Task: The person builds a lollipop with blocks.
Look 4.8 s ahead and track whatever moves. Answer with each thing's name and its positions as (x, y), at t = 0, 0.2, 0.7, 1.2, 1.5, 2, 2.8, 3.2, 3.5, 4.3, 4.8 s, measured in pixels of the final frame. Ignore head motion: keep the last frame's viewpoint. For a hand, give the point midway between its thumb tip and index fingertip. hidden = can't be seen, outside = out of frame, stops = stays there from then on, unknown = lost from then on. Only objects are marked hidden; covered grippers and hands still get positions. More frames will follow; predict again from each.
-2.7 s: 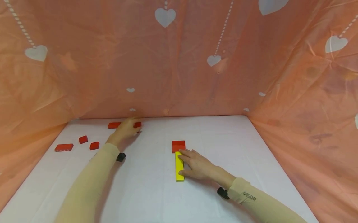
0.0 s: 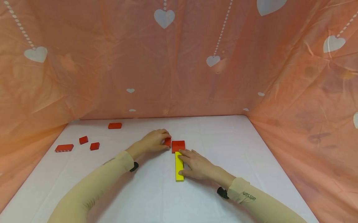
left hand: (168, 144) (168, 144) (169, 144) (169, 144) (169, 144) (165, 139) (131, 130) (116, 128) (114, 127) (119, 132) (118, 130)

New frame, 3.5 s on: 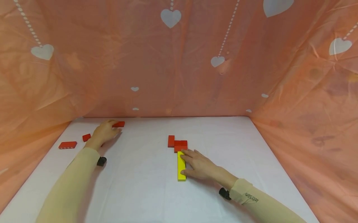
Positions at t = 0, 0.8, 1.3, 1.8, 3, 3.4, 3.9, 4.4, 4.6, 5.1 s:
red rectangular block: (119, 125) (122, 126) (121, 127) (125, 128) (157, 122) (167, 123) (179, 127) (188, 132) (189, 133) (191, 139)
left hand: (117, 126) (122, 130) (121, 129) (124, 128) (155, 123) (166, 125) (178, 129) (187, 134) (189, 135) (190, 141)

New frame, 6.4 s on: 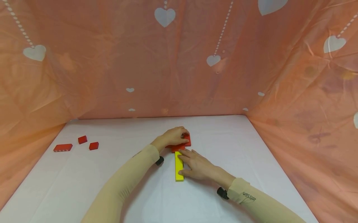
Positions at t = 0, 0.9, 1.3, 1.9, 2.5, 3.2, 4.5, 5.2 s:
small red square block: (94, 146) (94, 146) (94, 146) (94, 146) (94, 146) (94, 146) (115, 137) (145, 128)
left hand: (187, 139) (180, 132) (163, 131) (133, 134) (105, 142) (89, 150) (111, 138) (141, 130)

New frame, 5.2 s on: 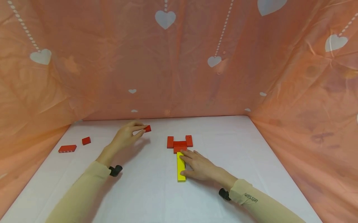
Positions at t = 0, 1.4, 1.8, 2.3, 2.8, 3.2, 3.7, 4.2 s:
small red square block: (147, 129) (183, 138) stops
left hand: (143, 131) (180, 137) (181, 138) (181, 138) (180, 138) (177, 133) (158, 127) (135, 125)

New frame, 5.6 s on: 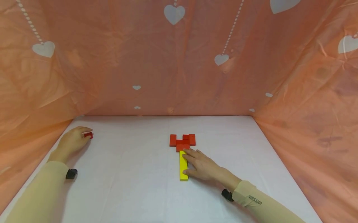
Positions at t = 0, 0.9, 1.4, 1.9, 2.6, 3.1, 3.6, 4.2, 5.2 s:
small red square block: (88, 136) (89, 136) (97, 131) (112, 128) (137, 126) (154, 127) (168, 131) (178, 136) (180, 138)
left hand: (88, 134) (85, 136) (95, 132) (112, 130) (135, 127) (152, 128) (166, 133) (176, 136) (178, 138)

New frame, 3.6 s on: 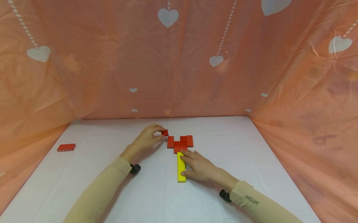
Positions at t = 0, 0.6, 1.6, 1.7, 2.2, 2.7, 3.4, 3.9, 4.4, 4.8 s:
small red square block: (164, 133) (175, 137) (177, 139) (177, 139) (177, 139) hidden hidden hidden hidden (176, 139)
left hand: (163, 135) (173, 138) (176, 139) (176, 139) (179, 138) (183, 139) (188, 140) (187, 141) (186, 138) (169, 130)

